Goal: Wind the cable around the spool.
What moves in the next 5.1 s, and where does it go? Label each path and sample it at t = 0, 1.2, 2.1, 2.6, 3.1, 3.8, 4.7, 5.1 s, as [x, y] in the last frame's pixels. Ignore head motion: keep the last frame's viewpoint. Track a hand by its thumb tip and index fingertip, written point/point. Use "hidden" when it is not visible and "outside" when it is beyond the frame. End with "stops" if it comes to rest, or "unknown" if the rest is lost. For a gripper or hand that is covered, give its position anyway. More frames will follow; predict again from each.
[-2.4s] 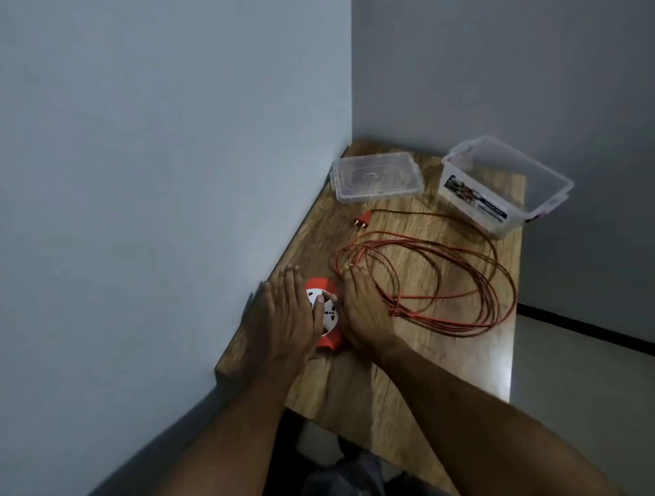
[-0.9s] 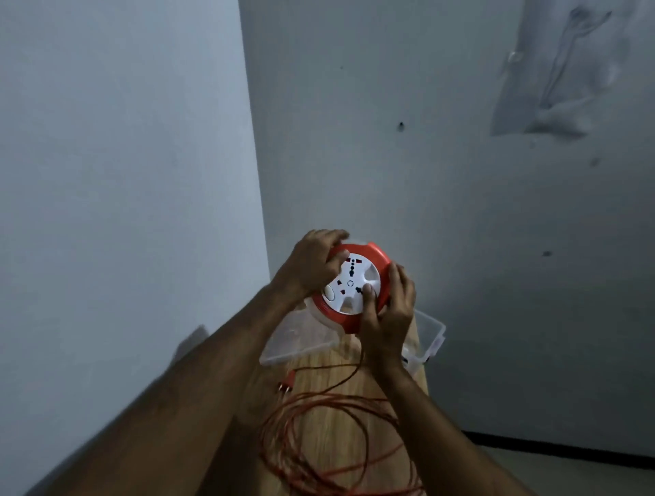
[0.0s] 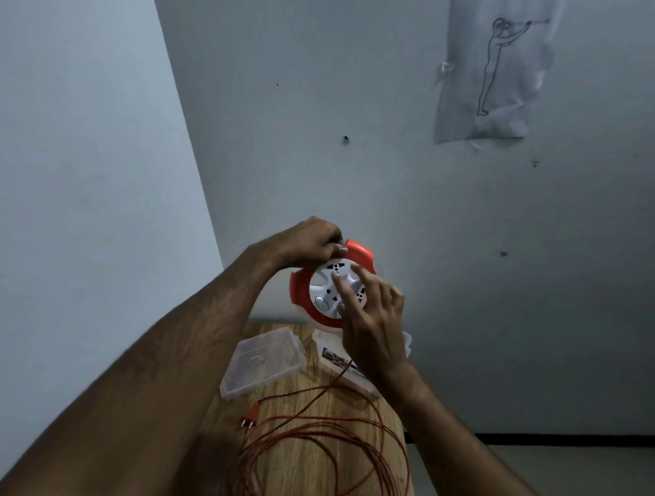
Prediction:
red and white extension cord reel: [335, 287] [308, 274] [301, 266] [311, 243] [322, 248] [314, 251] [321, 253] [312, 252]
left hand: [343, 247]/[335, 251] [325, 236]/[319, 236] [311, 225]/[308, 226] [315, 198]/[313, 203] [321, 205]/[317, 209] [317, 207]/[316, 208] [326, 210]/[323, 208] [317, 207]/[317, 206]
right hand: [345, 307]/[344, 271] [319, 254]/[319, 263] [307, 288]/[289, 253] [296, 232]/[332, 223] [329, 233]/[324, 248] [330, 278]/[304, 245] [327, 240]/[326, 257] [324, 279]/[303, 254]

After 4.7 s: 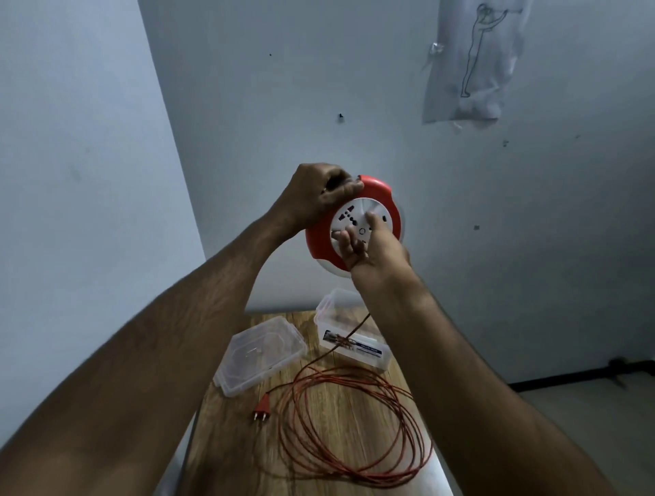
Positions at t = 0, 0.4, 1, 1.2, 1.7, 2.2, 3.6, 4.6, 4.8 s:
red and white extension cord reel: [356, 226] [348, 225] [353, 230] [357, 221] [365, 227] [356, 222] [364, 221] [379, 222] [379, 225]
left hand: [360, 181]/[349, 181] [351, 178]/[344, 180] [374, 193]/[366, 181] [376, 177]/[365, 175] [383, 186]/[368, 180] [369, 177]/[359, 175] [370, 176]/[363, 173] [386, 181]/[377, 176] [391, 184]/[380, 175]
right hand: [364, 211]/[360, 230] [364, 251]/[336, 228] [354, 253]/[345, 220] [352, 237]/[363, 199] [368, 212]/[381, 228] [372, 255]/[341, 232] [365, 247]/[356, 229] [363, 216]/[399, 200] [381, 208]/[393, 228]

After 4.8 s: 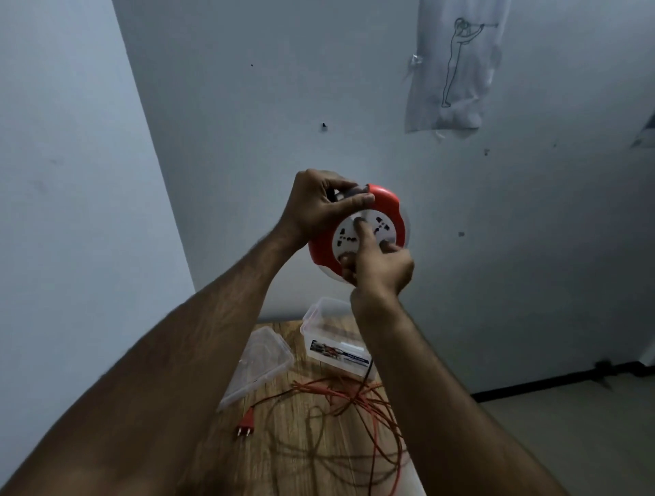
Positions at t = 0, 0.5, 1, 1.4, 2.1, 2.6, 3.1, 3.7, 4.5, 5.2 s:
red and white extension cord reel: [359, 235] [354, 237] [357, 234] [364, 234] [420, 229] [441, 221] [461, 222] [495, 221] [530, 219] [546, 210]
left hand: [369, 194]/[360, 185] [361, 193]/[355, 186] [362, 191]/[356, 184] [370, 190]/[362, 183] [430, 190]/[417, 184] [444, 182]/[434, 181] [467, 184]/[455, 179] [506, 186]/[488, 180] [533, 183]/[521, 179] [547, 173]/[533, 169]
right hand: [360, 219]/[374, 238] [358, 234]/[364, 227] [361, 265]/[347, 238] [352, 249]/[370, 212] [430, 213]/[421, 231] [453, 244]/[428, 227] [463, 244]/[454, 212] [492, 210]/[512, 217] [544, 243]/[513, 224] [534, 212]/[558, 191]

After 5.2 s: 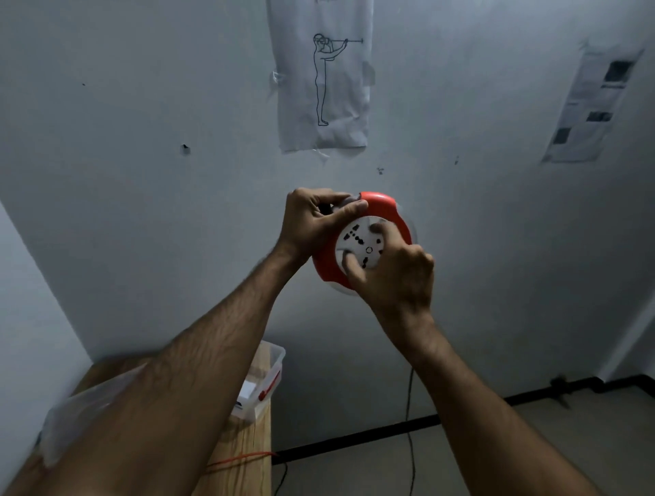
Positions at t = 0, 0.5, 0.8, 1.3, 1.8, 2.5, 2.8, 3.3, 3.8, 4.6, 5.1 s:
red and white extension cord reel: [364, 244] [365, 250] [362, 241] [367, 245] [373, 245] [359, 240] [367, 250] [379, 256] [363, 271] [348, 282] [359, 272]
left hand: [360, 203]/[355, 198] [363, 209]/[356, 202] [360, 199]/[355, 192] [369, 204]/[362, 198] [377, 206]/[369, 197] [356, 197]/[355, 192] [370, 206]/[365, 201] [383, 215]/[372, 215] [357, 232]/[350, 230] [352, 244]/[344, 238] [365, 235]/[355, 235]
right hand: [344, 248]/[375, 222] [371, 243]/[367, 255] [367, 274]/[352, 243] [364, 268]/[366, 228] [373, 230]/[382, 251] [374, 271]/[347, 242] [369, 278]/[356, 243] [369, 246]/[401, 246] [374, 288]/[380, 264] [360, 307]/[338, 278] [355, 258]/[373, 272]

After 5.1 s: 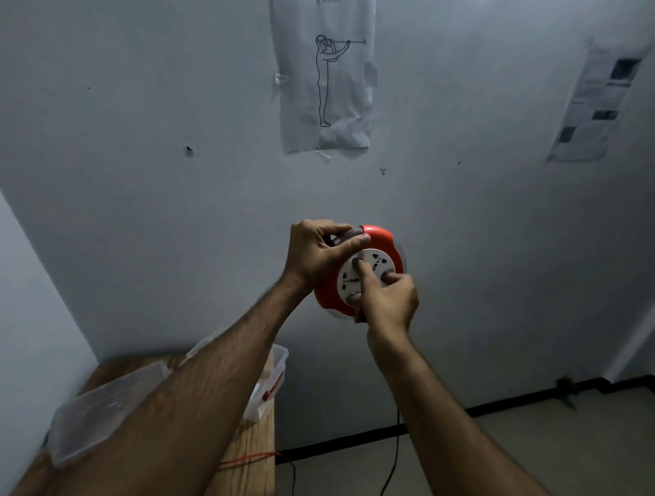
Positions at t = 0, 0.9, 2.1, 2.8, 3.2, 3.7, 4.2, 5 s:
red and white extension cord reel: [360, 273] [356, 275] [360, 260] [365, 273] [372, 265] [367, 268] [368, 274] [372, 274]
left hand: [367, 236]/[356, 236] [357, 234]/[348, 228] [354, 219]/[345, 215] [364, 233]/[357, 228] [368, 225]/[356, 217] [364, 228]/[353, 220] [367, 233]/[359, 226] [374, 236]/[365, 229]
right hand: [356, 259]/[375, 273] [374, 302]/[342, 273] [369, 276]/[370, 253] [374, 302]/[354, 273] [357, 257]/[390, 251] [369, 263]/[377, 259] [383, 298]/[354, 268] [377, 258]/[374, 282]

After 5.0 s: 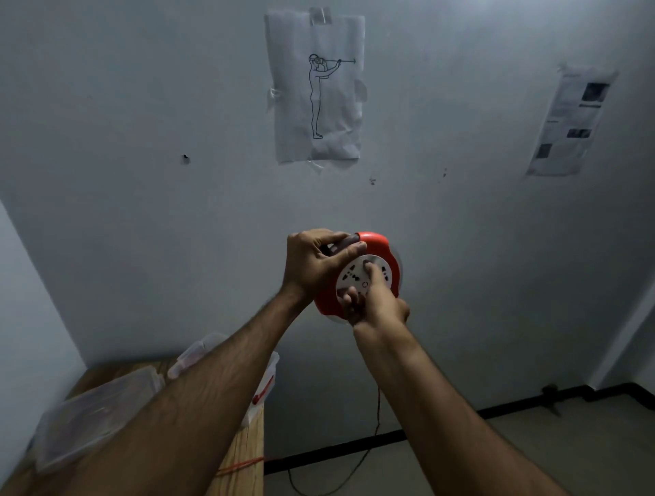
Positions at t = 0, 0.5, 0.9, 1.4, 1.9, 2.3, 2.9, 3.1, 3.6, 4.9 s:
left hand: [361, 242]/[353, 235] [344, 235]/[336, 229] [353, 239]/[346, 233] [353, 238]/[345, 230] [361, 244]/[351, 235] [358, 241]/[347, 232] [362, 241]/[351, 234] [355, 232]/[344, 226] [361, 242]/[352, 234] [357, 242]/[348, 234]
right hand: [364, 263]/[361, 285] [360, 281]/[366, 269] [370, 304]/[348, 273] [344, 284]/[367, 253] [342, 281]/[370, 271] [344, 271]/[374, 262] [375, 260]/[358, 278] [377, 269]/[380, 273] [373, 302]/[350, 269] [374, 274]/[382, 273]

